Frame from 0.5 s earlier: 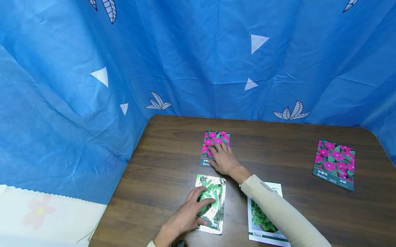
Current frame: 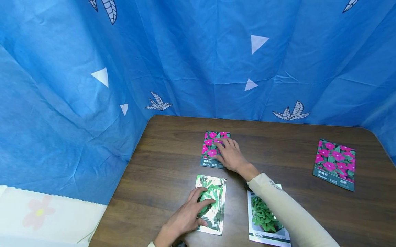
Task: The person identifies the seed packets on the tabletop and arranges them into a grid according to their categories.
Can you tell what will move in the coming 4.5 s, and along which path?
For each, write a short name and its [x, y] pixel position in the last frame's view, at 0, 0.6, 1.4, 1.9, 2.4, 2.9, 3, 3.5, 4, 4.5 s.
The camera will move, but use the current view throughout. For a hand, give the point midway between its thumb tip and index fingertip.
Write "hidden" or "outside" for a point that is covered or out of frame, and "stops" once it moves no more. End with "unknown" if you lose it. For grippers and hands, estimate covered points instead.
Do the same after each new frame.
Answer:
pink flower seed packet: [335, 164] [335, 164] [335, 164] [335, 164] [335, 164] [335, 164] [335, 164] [334, 163] [326, 160] [311, 157]
right hand: [214, 150] [236, 147] [260, 142] [281, 142] [305, 147] [322, 154] [324, 155] [324, 155] [316, 155] [300, 153]

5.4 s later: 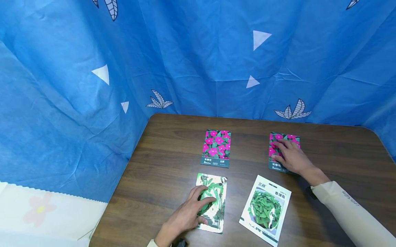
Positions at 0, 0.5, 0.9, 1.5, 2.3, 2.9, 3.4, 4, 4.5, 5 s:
pink flower seed packet: [285, 153] [274, 152] [266, 153] [262, 152] stops
right hand: [275, 150] [265, 149] [257, 150] [252, 151] [250, 150] [251, 147] [255, 168] [258, 204] [255, 208] [251, 210]

